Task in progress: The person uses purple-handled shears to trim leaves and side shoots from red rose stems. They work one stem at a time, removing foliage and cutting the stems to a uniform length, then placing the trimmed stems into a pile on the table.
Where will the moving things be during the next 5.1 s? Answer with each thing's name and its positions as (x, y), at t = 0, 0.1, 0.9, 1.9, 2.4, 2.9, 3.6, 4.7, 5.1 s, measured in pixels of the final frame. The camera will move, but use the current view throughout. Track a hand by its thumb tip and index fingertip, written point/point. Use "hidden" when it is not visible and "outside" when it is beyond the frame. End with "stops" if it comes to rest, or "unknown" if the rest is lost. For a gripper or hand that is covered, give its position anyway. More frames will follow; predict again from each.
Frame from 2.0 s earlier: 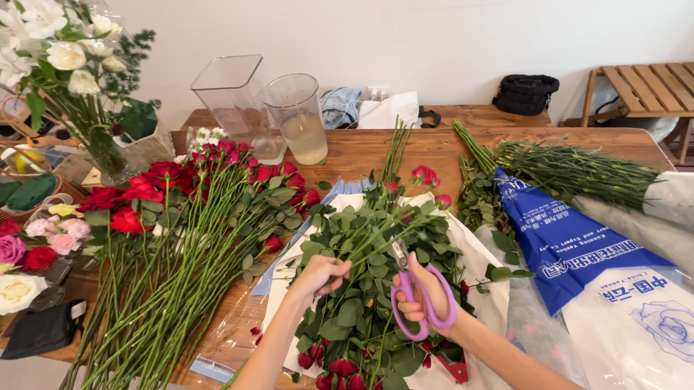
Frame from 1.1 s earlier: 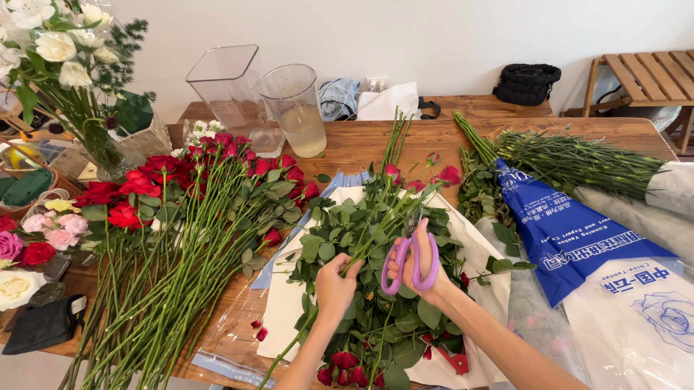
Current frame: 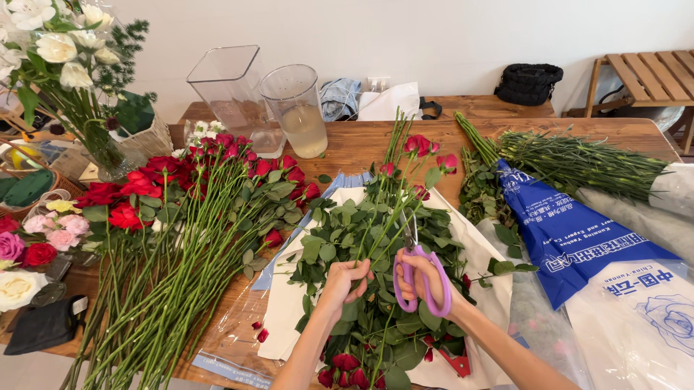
purple-handled shears: (418, 262) (418, 262) (407, 270) (422, 269) (427, 270) (424, 275) (437, 244) (429, 183) (430, 184)
red spray rose stem: (369, 256) (368, 256) (381, 262) (363, 265) (362, 273) (365, 273) (366, 241) (349, 256) (351, 258)
left hand: (370, 259)/(375, 277) (370, 260)/(374, 277) (383, 267)/(382, 283) (369, 270)/(362, 289) (371, 272)/(366, 286) (374, 274)/(372, 280) (365, 258)/(363, 253) (338, 263)/(349, 260) (349, 260)/(351, 259)
right hand: (402, 256)/(397, 262) (402, 257)/(397, 261) (388, 257)/(391, 284) (410, 256)/(404, 270) (415, 257)/(408, 272) (404, 272)/(412, 282) (405, 234)/(411, 232) (407, 193)/(419, 185) (411, 194)/(422, 192)

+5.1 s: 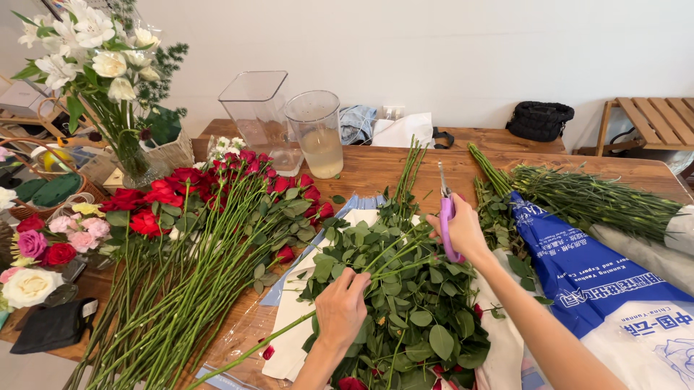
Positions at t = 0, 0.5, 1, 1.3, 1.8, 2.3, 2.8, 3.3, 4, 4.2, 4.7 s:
purple-handled shears: (447, 210) (425, 221) (448, 209) (466, 279) (430, 271) (429, 274) (420, 296) (457, 230) (452, 256) (446, 253) (434, 253)
red spray rose stem: (367, 277) (371, 277) (366, 272) (347, 268) (348, 279) (350, 282) (336, 294) (333, 295) (389, 317) (388, 316) (386, 311)
left hand: (365, 279)/(368, 279) (370, 276)/(372, 277) (375, 275)/(371, 272) (346, 273)/(353, 274) (347, 278)/(350, 282) (351, 279)/(349, 286) (336, 286)/(334, 301) (330, 297)/(330, 311) (391, 275)/(393, 259) (420, 257)/(418, 249) (405, 250)/(402, 250)
right hand: (428, 218)/(438, 217) (426, 222)/(425, 216) (436, 214)/(436, 204) (442, 278)/(442, 264) (438, 250)/(408, 281) (432, 241)/(412, 282) (413, 277)/(410, 306) (421, 236)/(439, 225) (419, 259)/(438, 247) (416, 258)/(431, 237) (404, 257)/(417, 236)

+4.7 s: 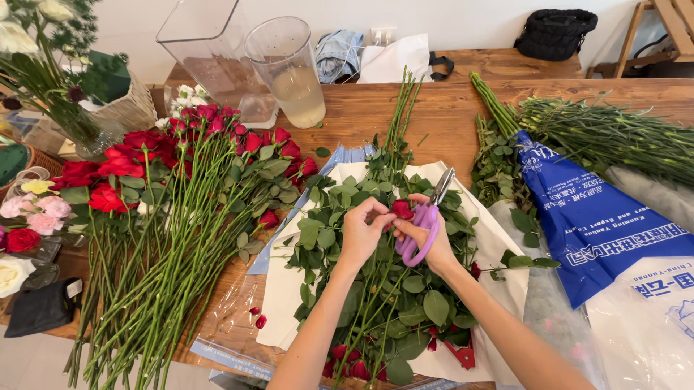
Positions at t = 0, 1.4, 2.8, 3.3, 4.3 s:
purple-handled shears: (426, 216) (434, 220) (429, 213) (455, 222) (452, 224)
red spray rose stem: (374, 284) (372, 286) (368, 284) (370, 293) (327, 293)
left hand: (394, 215)/(390, 216) (399, 215)/(400, 213) (393, 213)/(396, 210) (363, 237)/(363, 229) (322, 299)/(336, 303)
right hand: (393, 222)/(407, 196) (402, 232)/(411, 193) (406, 216)/(414, 192) (433, 236)/(447, 224) (424, 224)/(434, 223)

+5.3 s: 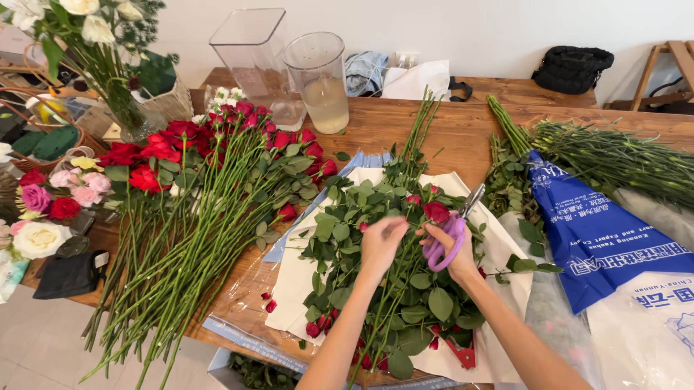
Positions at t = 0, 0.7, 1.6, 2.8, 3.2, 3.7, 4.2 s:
red spray rose stem: (388, 292) (403, 280) (404, 278) (395, 280) (396, 281) (387, 288) (309, 264)
left hand: (407, 225)/(406, 220) (431, 211)/(431, 211) (399, 213)/(402, 214) (442, 219)/(439, 215) (416, 244)/(409, 236) (369, 367)/(354, 348) (299, 320)/(302, 326)
right hand: (426, 227)/(436, 219) (431, 228)/(438, 216) (442, 223)/(453, 209) (432, 223)/(444, 204) (429, 222)/(444, 203) (431, 224)/(441, 211) (444, 232)/(448, 226)

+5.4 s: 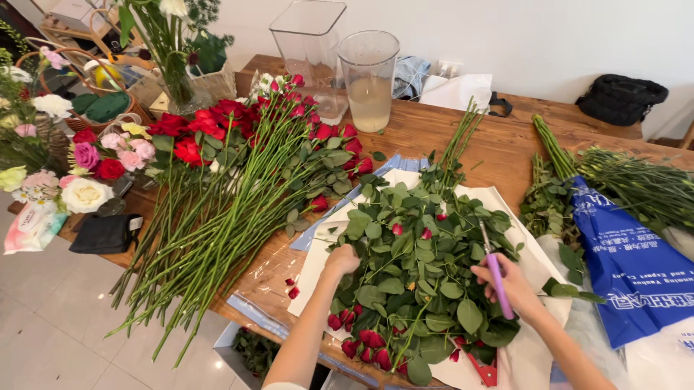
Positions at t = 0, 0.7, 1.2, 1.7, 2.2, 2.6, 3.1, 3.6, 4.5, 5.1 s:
purple-handled shears: (493, 269) (486, 273) (486, 271) (498, 273) (491, 265) (480, 260) (508, 236) (475, 244) (466, 269) (463, 261)
leafy red spray rose stem: hidden (414, 234) (440, 231) (451, 230) (430, 181) (402, 194) (364, 216) (354, 232) (346, 236) (375, 199)
left hand: (353, 262)/(353, 261) (392, 263)/(389, 236) (405, 262)/(403, 248) (426, 268)/(419, 254) (395, 202)/(398, 193) (370, 206)/(367, 202) (315, 231)/(314, 239) (304, 249)/(300, 255) (291, 245)/(294, 241) (350, 196)/(358, 191)
right hand: (474, 270)/(478, 271) (466, 273)/(474, 273) (467, 270)/(468, 261) (476, 267)/(482, 260) (473, 257)/(471, 259) (477, 249)/(462, 255) (522, 213)/(496, 227) (490, 215)/(470, 234) (457, 257)/(460, 263) (449, 274)/(452, 264)

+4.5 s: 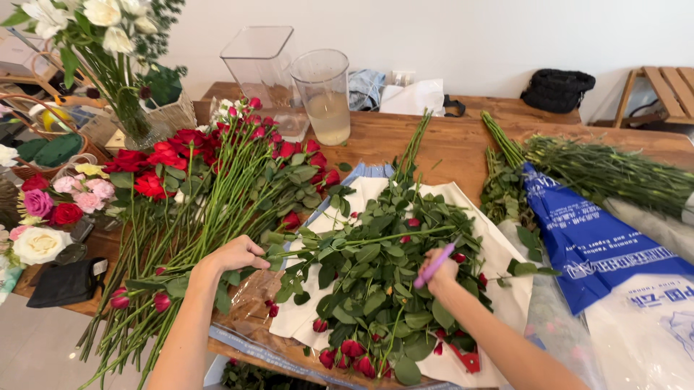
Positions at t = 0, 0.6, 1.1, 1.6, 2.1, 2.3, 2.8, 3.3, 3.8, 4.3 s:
purple-handled shears: (437, 263) (430, 255) (438, 262) (454, 250) (460, 251) (450, 265) (455, 258) (448, 270) (446, 273) (451, 269)
leafy red spray rose stem: (320, 248) (341, 208) (382, 211) (412, 215) (414, 213) (388, 223) (361, 225) (348, 229) (361, 231) (365, 229)
left hand: (266, 265)/(269, 261) (316, 208)/(324, 202) (400, 227)/(391, 231) (435, 261)/(420, 257) (409, 257)/(396, 244) (365, 205)/(366, 197) (334, 201)/(332, 201) (323, 203)/(326, 209) (335, 207)/(337, 210) (338, 207)/(341, 211)
right hand: (428, 253)/(430, 258) (419, 269)/(420, 259) (424, 278)/(421, 261) (442, 268)/(435, 253) (444, 261)/(439, 252) (435, 276)/(432, 275) (447, 273)/(448, 259) (450, 289)/(442, 271) (443, 287)/(441, 271) (452, 280)/(444, 273)

